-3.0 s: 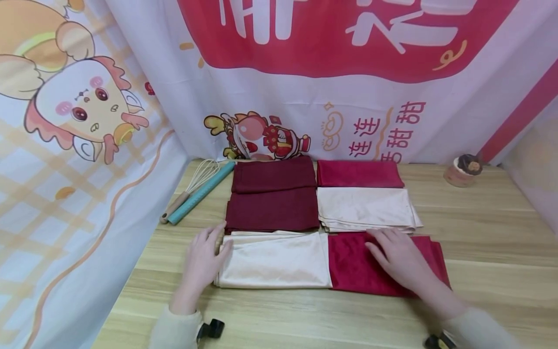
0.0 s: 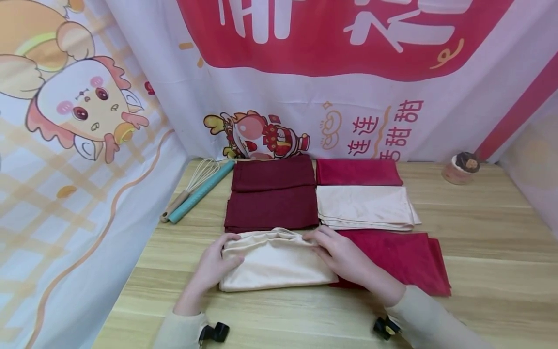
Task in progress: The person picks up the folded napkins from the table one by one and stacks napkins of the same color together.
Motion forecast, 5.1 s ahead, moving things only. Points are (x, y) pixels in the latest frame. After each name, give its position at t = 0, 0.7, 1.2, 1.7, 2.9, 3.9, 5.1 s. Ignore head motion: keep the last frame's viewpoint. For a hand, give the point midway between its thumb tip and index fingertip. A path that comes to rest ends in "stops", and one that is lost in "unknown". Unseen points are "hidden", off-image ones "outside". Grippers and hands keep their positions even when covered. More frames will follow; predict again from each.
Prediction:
cream satin napkin: (276, 260) (282, 261) (286, 266) (287, 269) (304, 261) (366, 208) (370, 207)
left hand: (238, 247) (242, 246) (248, 249) (250, 253) (260, 245) (326, 186) (324, 199)
right hand: (303, 245) (310, 245) (314, 245) (315, 244) (338, 238) (397, 189) (409, 202)

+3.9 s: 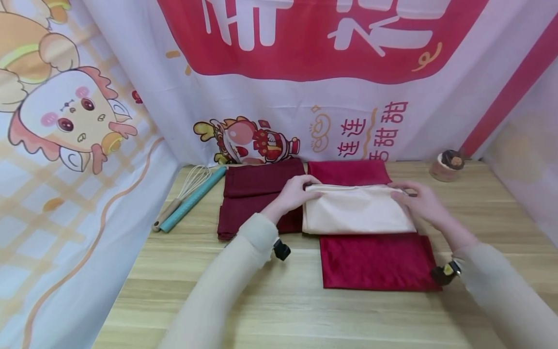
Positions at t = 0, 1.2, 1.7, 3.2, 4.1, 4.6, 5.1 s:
bright red satin napkin: (378, 262) (378, 262) (378, 262) (366, 261) (363, 267) (361, 268) (358, 268)
left hand: (317, 189) (316, 202) (317, 240) (314, 249) stops
right hand: (386, 189) (399, 201) (411, 237) (389, 259) (385, 259) stops

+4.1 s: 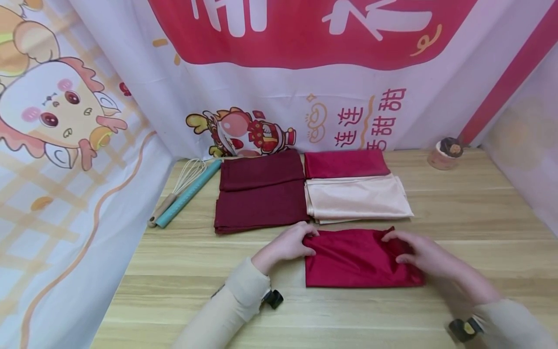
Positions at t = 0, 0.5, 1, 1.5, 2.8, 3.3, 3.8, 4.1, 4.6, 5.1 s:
bright red satin napkin: (361, 259) (358, 259) (356, 259) (357, 258) (352, 223) (354, 168) (350, 155) (350, 156) (347, 161) (347, 161)
left hand: (313, 244) (311, 246) (310, 242) (311, 245) (302, 203) (310, 152) (312, 143) (308, 143) (291, 155) (257, 184)
right hand: (383, 249) (382, 247) (380, 247) (381, 246) (386, 207) (384, 150) (379, 139) (379, 139) (345, 154) (301, 180)

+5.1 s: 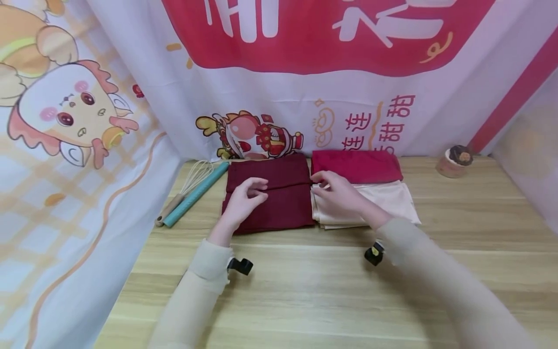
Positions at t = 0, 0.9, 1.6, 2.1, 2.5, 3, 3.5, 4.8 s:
dark maroon napkin: (270, 208) (267, 210) (261, 214) (256, 218) (257, 218) (257, 219) (257, 217) (267, 166)
left hand: (264, 187) (223, 206) (217, 217) (214, 220) (217, 219) (218, 219) (220, 216) (231, 161)
right hand: (307, 185) (296, 190) (289, 197) (282, 199) (281, 201) (280, 200) (277, 194) (297, 145)

